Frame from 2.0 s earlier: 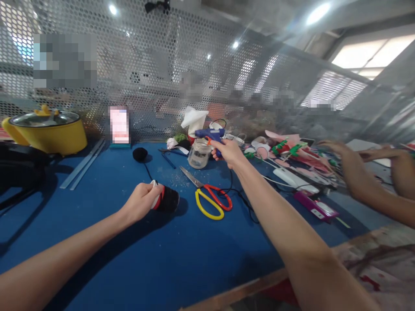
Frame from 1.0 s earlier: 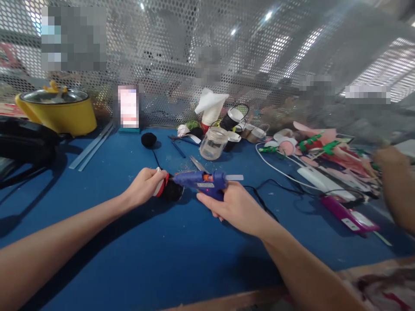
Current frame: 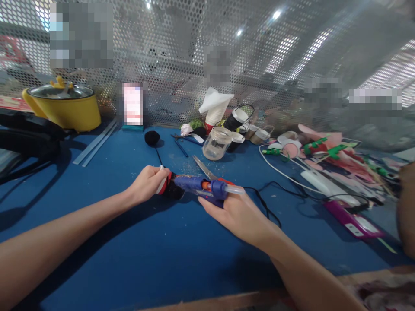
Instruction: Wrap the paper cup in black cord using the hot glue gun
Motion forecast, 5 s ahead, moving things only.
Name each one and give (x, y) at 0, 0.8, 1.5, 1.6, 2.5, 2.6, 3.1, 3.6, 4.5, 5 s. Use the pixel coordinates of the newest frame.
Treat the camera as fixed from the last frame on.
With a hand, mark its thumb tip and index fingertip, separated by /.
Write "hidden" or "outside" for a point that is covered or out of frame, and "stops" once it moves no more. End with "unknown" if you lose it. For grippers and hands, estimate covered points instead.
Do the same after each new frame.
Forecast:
blue hot glue gun: (205, 187) (208, 187) (213, 182) (214, 180) (216, 178) (216, 178) (216, 179) (216, 176) (214, 173) (212, 183)
left hand: (171, 170)/(166, 185) (171, 172)/(160, 187) (173, 173)/(160, 190) (173, 173)/(159, 190) (173, 174)/(159, 190) (173, 174)/(160, 190) (174, 175)/(160, 192) (173, 174)/(159, 192) (174, 176)/(161, 194) (172, 172)/(160, 189)
right hand: (202, 198)/(202, 200) (204, 197)/(210, 208) (206, 195)/(213, 204) (206, 194)/(213, 203) (208, 194)/(214, 202) (208, 195)/(215, 205) (209, 196)/(215, 204) (209, 193)/(220, 205) (207, 190)/(221, 204) (207, 195)/(215, 206)

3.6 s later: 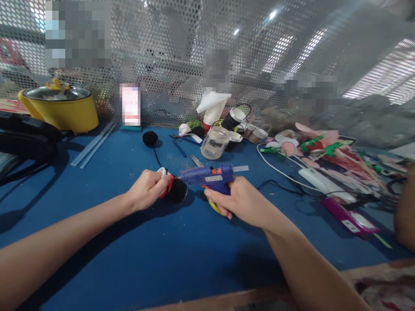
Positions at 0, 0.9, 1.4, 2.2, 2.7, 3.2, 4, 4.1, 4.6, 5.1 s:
blue hot glue gun: (214, 175) (211, 173) (209, 182) (202, 193) (208, 183) (216, 162) (228, 131) (228, 131) (232, 130) (232, 130)
cord-wrapped paper cup with red band: (174, 188) (175, 188) (173, 188) (170, 186) (172, 188) (174, 186) (171, 185) (171, 185) (181, 193) (179, 200)
left hand: (172, 175)/(158, 192) (172, 176)/(160, 195) (170, 173)/(158, 189) (169, 171)/(161, 187) (170, 172)/(159, 188) (170, 174)/(156, 191) (168, 172)/(154, 190) (168, 172)/(154, 190) (178, 189)/(166, 204) (181, 176)/(167, 193)
right hand: (207, 192)/(219, 204) (205, 189)/(219, 203) (205, 195)/(213, 205) (203, 202)/(202, 205) (204, 195)/(214, 208) (208, 176)/(211, 183) (228, 121)/(224, 135) (231, 121)/(227, 136) (169, 158)/(164, 180) (190, 155)/(186, 160)

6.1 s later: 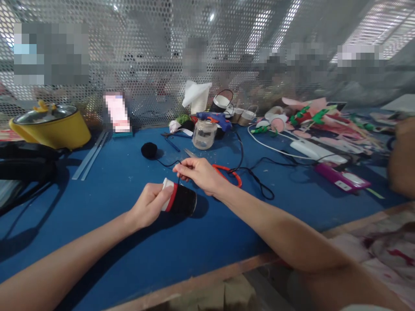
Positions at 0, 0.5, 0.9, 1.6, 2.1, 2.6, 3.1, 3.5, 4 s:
cord-wrapped paper cup with red band: (180, 199) (180, 200) (180, 199) (180, 198) (179, 207) (178, 201) (176, 192) (175, 196) (174, 197)
ball of black cord: (149, 150) (149, 150) (149, 150) (149, 150) (143, 149) (158, 128) stops
left hand: (172, 185)/(161, 205) (172, 189)/(160, 209) (171, 194)/(157, 212) (172, 184)/(168, 203) (174, 190)/(168, 212) (171, 186)/(165, 207) (167, 176)/(173, 195) (174, 183)/(165, 202) (171, 181)/(165, 201)
right hand: (175, 167)/(176, 172) (173, 172)/(173, 178) (170, 177)/(173, 183) (177, 187)/(174, 189) (144, 153)/(141, 153) (171, 157)/(173, 163) (180, 206)/(175, 183) (169, 212)/(162, 182) (224, 105)/(223, 113)

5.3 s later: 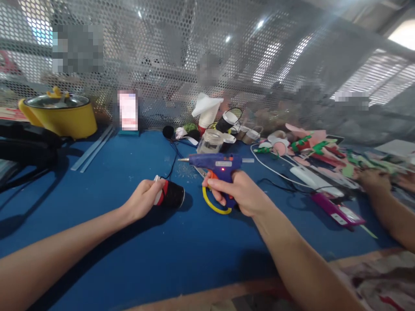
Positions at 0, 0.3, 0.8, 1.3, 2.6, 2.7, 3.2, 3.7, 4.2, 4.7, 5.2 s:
blue hot glue gun: (220, 164) (205, 189) (203, 193) (205, 196) (207, 195) (207, 194) (207, 197) (208, 195) (209, 189) (210, 188) (210, 192)
left hand: (165, 179)/(157, 196) (167, 177)/(160, 194) (167, 177)/(162, 195) (168, 179)/(158, 196) (167, 181)/(156, 200) (167, 181)/(156, 200) (167, 182)/(155, 201) (167, 182)/(155, 200) (167, 184)/(156, 203) stops
right hand: (209, 180)/(206, 180) (199, 200)/(204, 207) (200, 202)/(206, 209) (201, 204)/(208, 210) (203, 205)/(213, 212) (203, 204)/(213, 211) (203, 207)/(214, 216) (203, 206)/(213, 213) (204, 200)/(210, 210) (204, 201)/(214, 212) (204, 203)/(214, 216)

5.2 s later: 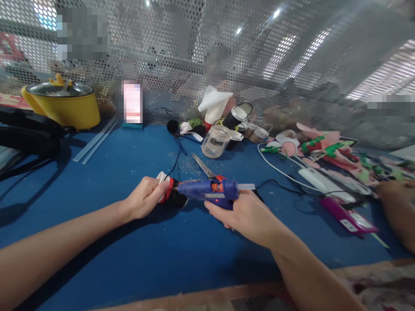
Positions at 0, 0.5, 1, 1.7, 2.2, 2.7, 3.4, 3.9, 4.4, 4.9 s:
blue hot glue gun: (215, 190) (213, 180) (213, 179) (216, 185) (216, 186) (232, 142) (228, 128) (232, 129) stops
left hand: (169, 181)/(157, 200) (170, 186)/(159, 203) (170, 186)/(159, 205) (168, 184)/(157, 201) (168, 180)/(157, 199) (168, 181)/(156, 198) (167, 181)/(155, 198) (173, 193)/(165, 210) (172, 175)/(163, 196) (172, 176)/(165, 193)
right hand: (208, 201)/(218, 215) (206, 194)/(215, 205) (206, 194)/(217, 206) (209, 199)/(223, 214) (208, 200)/(211, 206) (225, 151)/(227, 156) (236, 122)/(238, 139) (170, 170)/(166, 176) (190, 159)/(189, 162) (197, 157)/(195, 161)

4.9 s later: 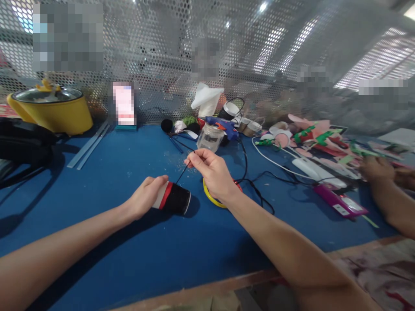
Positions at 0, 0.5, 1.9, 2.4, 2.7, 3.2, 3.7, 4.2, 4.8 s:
cord-wrapped paper cup with red band: (174, 198) (179, 201) (180, 202) (179, 197) (166, 180) (169, 177) (171, 186) (173, 192) (175, 192)
left hand: (168, 175)/(162, 193) (172, 183)/(160, 204) (168, 192)/(153, 211) (170, 177)/(160, 198) (159, 162)/(157, 178) (157, 158)/(158, 170) (165, 168)/(164, 186) (173, 178)/(158, 196) (173, 178)/(160, 194)
right hand: (191, 155)/(190, 160) (184, 160)/(185, 165) (173, 177)/(176, 183) (175, 171)/(176, 185) (176, 172)/(169, 174) (172, 189)/(171, 165) (182, 174)/(169, 171) (184, 176)/(161, 176) (183, 179)/(161, 176)

